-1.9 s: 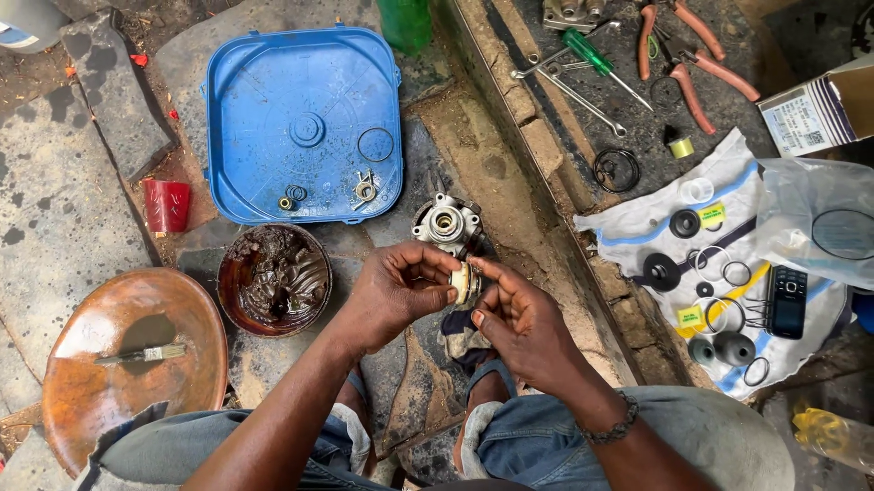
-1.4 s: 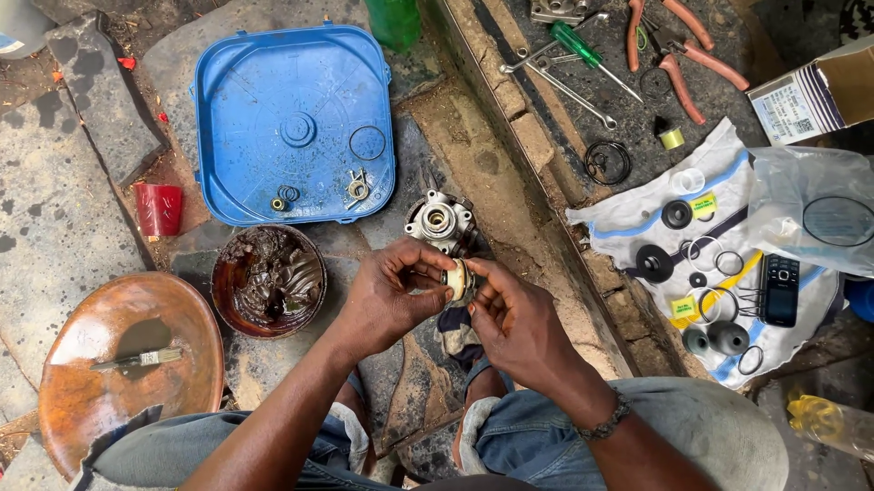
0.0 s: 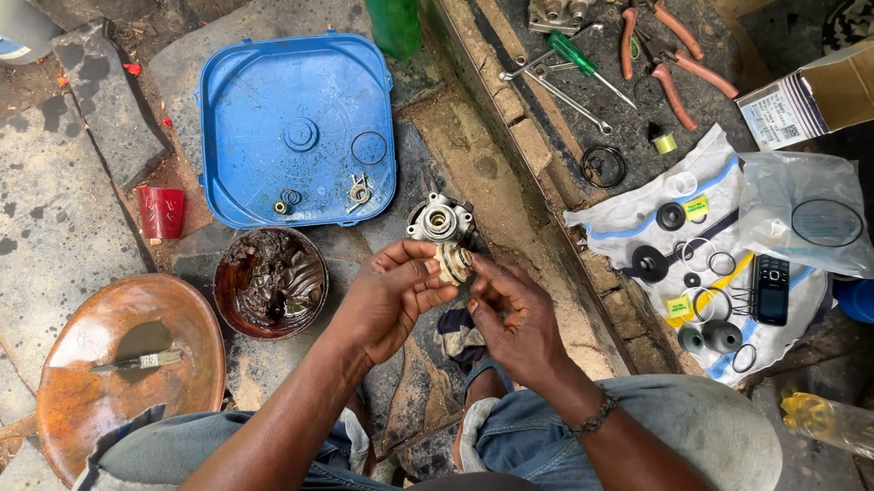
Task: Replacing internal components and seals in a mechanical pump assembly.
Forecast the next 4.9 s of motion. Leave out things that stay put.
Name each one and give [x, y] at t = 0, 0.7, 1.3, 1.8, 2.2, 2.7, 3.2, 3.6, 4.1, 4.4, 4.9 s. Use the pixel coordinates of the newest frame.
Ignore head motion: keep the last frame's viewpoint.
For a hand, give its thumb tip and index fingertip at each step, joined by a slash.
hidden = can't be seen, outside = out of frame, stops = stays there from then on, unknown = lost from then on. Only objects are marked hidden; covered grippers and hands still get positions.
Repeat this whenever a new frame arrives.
cream plastic pump piston: [453, 263] [460, 266] [456, 276] [468, 292] [467, 295] [424, 243] [425, 215] [437, 218] [436, 220] [431, 222] [439, 225]
left hand: [433, 261]/[437, 254] [453, 297]/[448, 281] [443, 317]/[455, 303] [453, 319]/[460, 300] [459, 301]/[456, 282] [417, 241]/[415, 233] [419, 228]/[421, 198] [429, 232]/[434, 208] [431, 223]/[438, 210] stops
right hand: [476, 304]/[471, 258] [516, 300]/[474, 261] [547, 299]/[479, 280] [494, 313]/[476, 277] [497, 309]/[481, 279] [490, 291]/[487, 245] [508, 266]/[518, 221] [517, 261]/[527, 217] [517, 258]/[533, 214] [512, 260]/[531, 215] [455, 221]/[504, 195]

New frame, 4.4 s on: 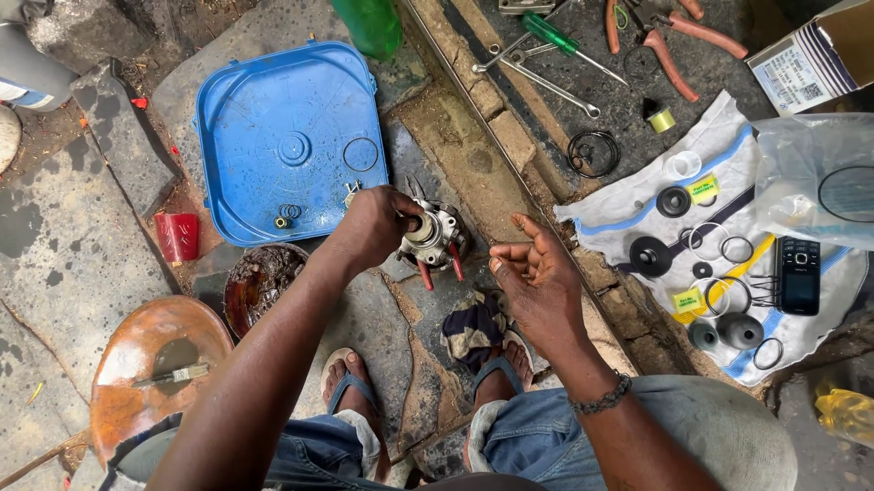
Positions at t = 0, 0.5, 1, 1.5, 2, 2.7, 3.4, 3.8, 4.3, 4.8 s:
cream plastic pump piston: [418, 226] [429, 229] [431, 227] [432, 231] [431, 226] [430, 233] [436, 231] [435, 228] stops
left hand: [413, 225]/[420, 212] [417, 224]/[422, 214] [421, 225]/[412, 227] [429, 226]/[415, 235] [423, 227]/[419, 233] [422, 230]/[415, 234] [433, 233]/[421, 239] [428, 232]/[421, 237] [440, 237]/[425, 239] [438, 218]/[437, 220]
right hand: [496, 263]/[515, 214] [442, 224]/[496, 191] [441, 222]/[488, 196] [440, 222]/[479, 198] [438, 221]/[474, 198] [436, 225]/[472, 198] [442, 226]/[471, 195] [440, 224]/[469, 194] [441, 223]/[471, 183] [443, 215]/[478, 182]

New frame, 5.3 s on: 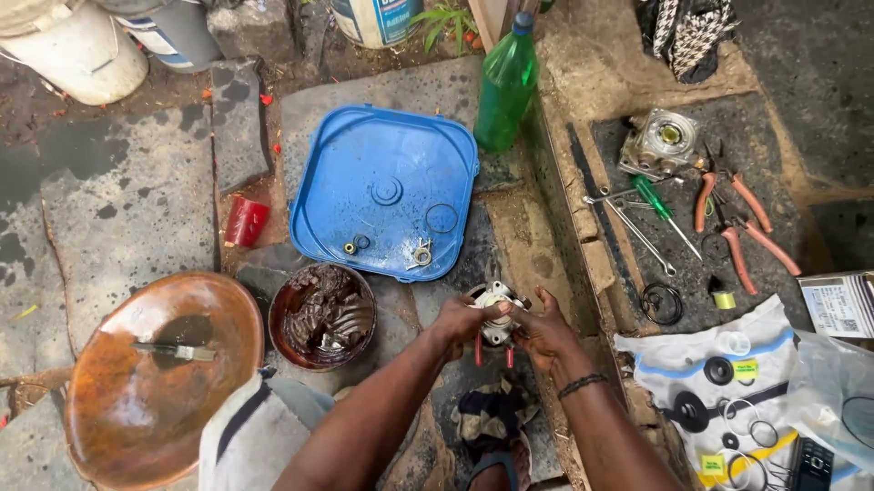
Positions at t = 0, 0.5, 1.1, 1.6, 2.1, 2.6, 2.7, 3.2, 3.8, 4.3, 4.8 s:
cream plastic pump piston: [496, 312] [495, 309] [499, 309] [485, 313] [452, 304] [474, 315] [474, 319] [498, 318] [490, 328] stops
dark patterned rag: [494, 415] [494, 415] [494, 415] [494, 415] [494, 415] [494, 415] [494, 415] [494, 415] [474, 440] [484, 428] [484, 428]
left hand: [505, 305]/[486, 315] [493, 311]/[484, 309] [501, 304]/[487, 308] [484, 309]/[474, 321] [505, 312]/[507, 319] [467, 314]/[467, 318] [471, 313]/[469, 315] [495, 311]/[486, 318] [492, 319]/[487, 326] stops
right hand: [508, 305]/[540, 290] [505, 306]/[538, 290] [541, 343]/[543, 316] [572, 364]/[584, 338] unknown

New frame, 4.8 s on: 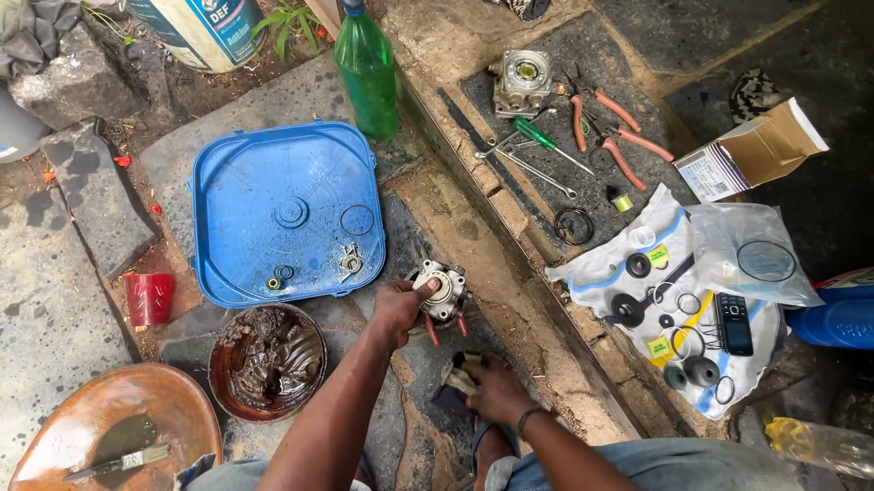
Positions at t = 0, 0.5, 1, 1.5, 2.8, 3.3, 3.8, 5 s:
dark patterned rag: [460, 381] [460, 360] [458, 361] [460, 372] [462, 368] [471, 378] stops
right hand: [470, 403]/[463, 365] [472, 367]/[482, 371] [477, 374]/[479, 372] [478, 410]/[474, 388] [475, 382]/[478, 364] [478, 319]/[484, 309] [466, 291]/[480, 272] [449, 288]/[444, 285]

